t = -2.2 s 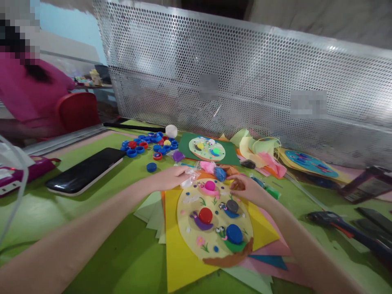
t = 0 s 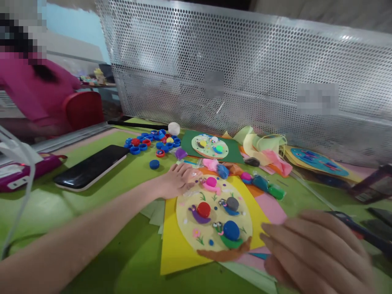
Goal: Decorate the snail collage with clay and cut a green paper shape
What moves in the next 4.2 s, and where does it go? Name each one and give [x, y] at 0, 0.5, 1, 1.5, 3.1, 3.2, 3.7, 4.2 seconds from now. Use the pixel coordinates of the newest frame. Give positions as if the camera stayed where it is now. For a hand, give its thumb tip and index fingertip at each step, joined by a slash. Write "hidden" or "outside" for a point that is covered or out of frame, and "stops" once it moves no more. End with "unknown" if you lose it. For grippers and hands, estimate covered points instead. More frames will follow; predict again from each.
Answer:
right hand: [265, 249]/[249, 236] [245, 196]/[230, 180] [244, 197]/[230, 178] [243, 196]/[231, 174] [250, 200]/[230, 183] [249, 198]/[230, 182] [246, 201]/[228, 182] [247, 202]/[233, 181]

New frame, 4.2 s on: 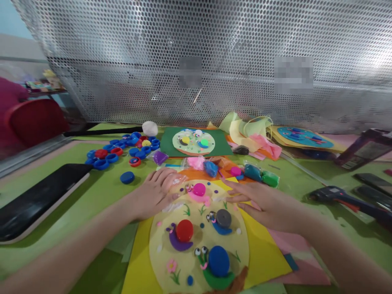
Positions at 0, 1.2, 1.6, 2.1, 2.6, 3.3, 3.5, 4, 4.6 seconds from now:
small plastic bag of white clay: [175, 185] [176, 184] [176, 185] [176, 184] [175, 184] [176, 184] [176, 184] [186, 193] [195, 222]
left hand: [179, 192]/[178, 177] [179, 193]/[178, 177] [178, 193]/[177, 177] [178, 193]/[178, 178] [178, 193]/[177, 177] [178, 192]/[177, 177] [178, 192]/[178, 178] [188, 205]/[190, 180] [191, 225]/[199, 198]

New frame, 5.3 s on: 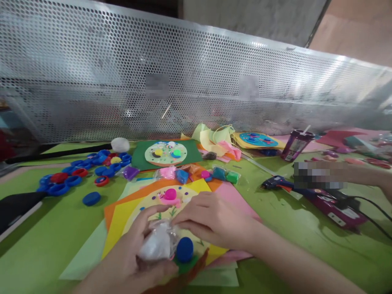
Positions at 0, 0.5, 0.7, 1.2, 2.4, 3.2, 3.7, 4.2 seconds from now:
small plastic bag of white clay: [159, 243] [161, 242] [163, 243] [168, 256] [127, 215] [129, 217] [129, 222] [128, 221]
left hand: [175, 255]/[165, 207] [162, 248]/[165, 221] [163, 249]/[166, 217] [164, 253]/[172, 220] [140, 210]/[137, 215] [140, 214]/[137, 219] [140, 216]/[137, 222] [139, 217]/[134, 222]
right hand: [183, 223]/[173, 224] [177, 226]/[172, 230] [175, 232]/[170, 232] [174, 243]/[180, 252] [191, 201]/[194, 210] [190, 202]/[186, 204] [198, 205]/[182, 201] [198, 209]/[177, 202]

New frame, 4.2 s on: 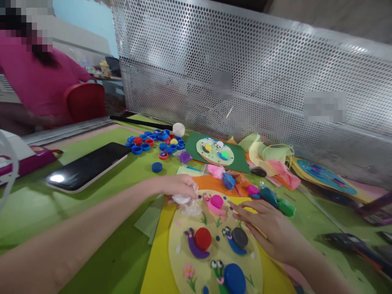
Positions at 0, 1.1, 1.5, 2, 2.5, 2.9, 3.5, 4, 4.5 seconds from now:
snail collage on yellow paper: [215, 247] [215, 247] [212, 251] [210, 252] stops
right hand: [249, 221]/[229, 203] [250, 215]/[239, 190] [251, 221]/[236, 197] [251, 228]/[235, 207] [255, 242]/[239, 212] [258, 247]/[240, 211] [263, 252]/[242, 214] [264, 269]/[245, 220] [259, 265]/[245, 217]

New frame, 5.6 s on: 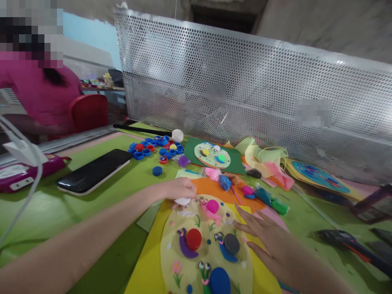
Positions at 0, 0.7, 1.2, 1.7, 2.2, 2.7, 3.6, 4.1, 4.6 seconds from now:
right hand: [251, 239]/[231, 219] [259, 230]/[238, 209] [257, 229]/[233, 209] [259, 229]/[235, 205] [251, 228]/[227, 211] [252, 229]/[226, 205] [254, 230]/[227, 215] [251, 226]/[237, 194] [258, 221]/[242, 190]

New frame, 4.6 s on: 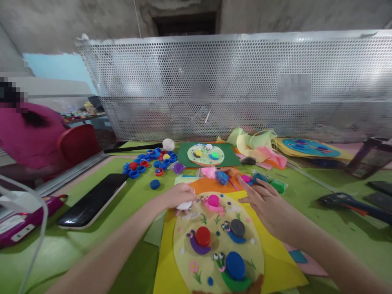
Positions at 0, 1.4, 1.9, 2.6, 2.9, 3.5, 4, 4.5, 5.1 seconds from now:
right hand: [258, 207]/[237, 181] [255, 203]/[242, 175] [251, 209]/[233, 183] [252, 208]/[232, 185] [257, 208]/[233, 185] [249, 209]/[229, 195] [253, 207]/[230, 186] [256, 200]/[236, 179] [256, 203]/[234, 184]

